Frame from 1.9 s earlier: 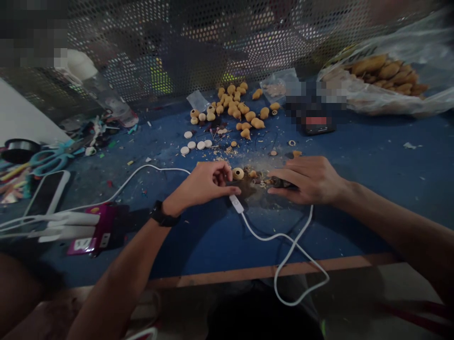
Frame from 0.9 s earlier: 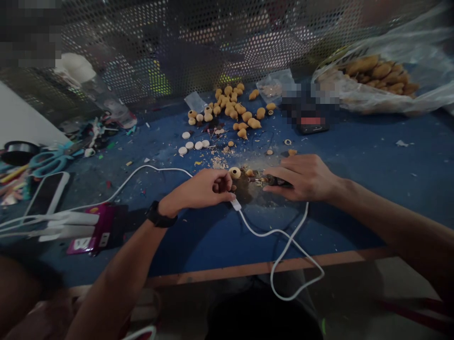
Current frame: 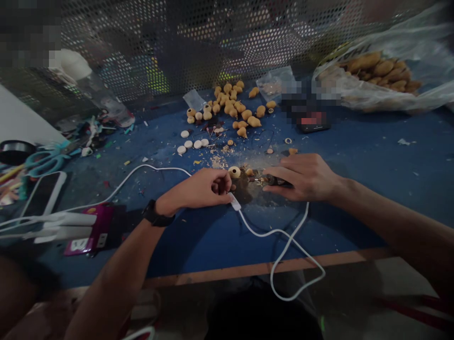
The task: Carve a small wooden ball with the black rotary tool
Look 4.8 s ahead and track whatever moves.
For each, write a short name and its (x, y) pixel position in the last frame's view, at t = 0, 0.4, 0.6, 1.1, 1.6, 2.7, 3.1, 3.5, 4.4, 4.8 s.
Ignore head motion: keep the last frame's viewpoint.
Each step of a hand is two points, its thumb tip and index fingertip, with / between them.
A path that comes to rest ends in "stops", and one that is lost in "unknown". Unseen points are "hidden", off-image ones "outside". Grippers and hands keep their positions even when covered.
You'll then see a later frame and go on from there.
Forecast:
left hand: (236, 199)/(225, 194) (236, 199)/(226, 193) (235, 200)/(225, 193) (235, 200)/(226, 193) (237, 171)/(226, 168) (238, 180)/(243, 165) (232, 158)/(238, 159) (231, 148)/(235, 165) (240, 157)/(237, 170) (236, 170)/(233, 170)

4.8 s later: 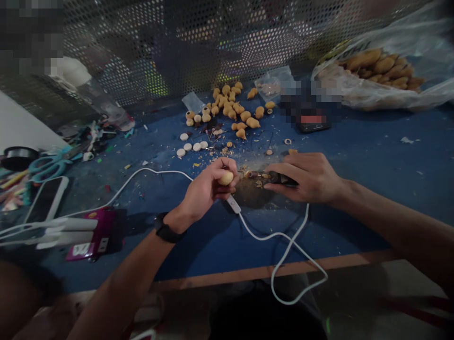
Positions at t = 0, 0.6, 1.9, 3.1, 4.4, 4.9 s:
small pale wooden ball: (226, 177) (240, 176) (222, 164) (225, 171) (233, 170) (237, 174)
left hand: (235, 174)/(232, 174) (248, 185)/(244, 171) (220, 156)/(227, 156) (224, 165)/(226, 167) (242, 173)/(243, 161) (249, 184)/(240, 169)

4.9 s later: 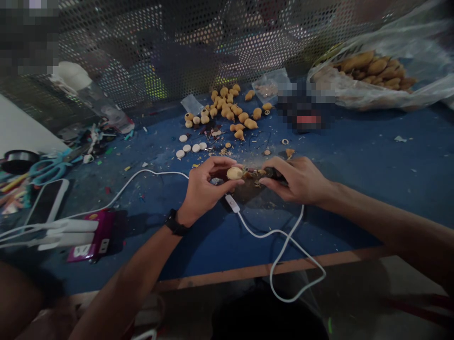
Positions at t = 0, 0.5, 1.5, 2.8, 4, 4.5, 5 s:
small pale wooden ball: (235, 174) (234, 173) (229, 165) stops
black rotary tool: (279, 175) (278, 179) (275, 162) (270, 172) stops
left hand: (247, 184)/(238, 169) (243, 179)/(235, 169) (242, 174)/(232, 160) (241, 173)/(228, 166) (242, 174)/(229, 166) stops
right hand: (261, 180)/(263, 172) (260, 179)/(269, 180) (259, 165)/(256, 158) (254, 174)/(250, 166) stops

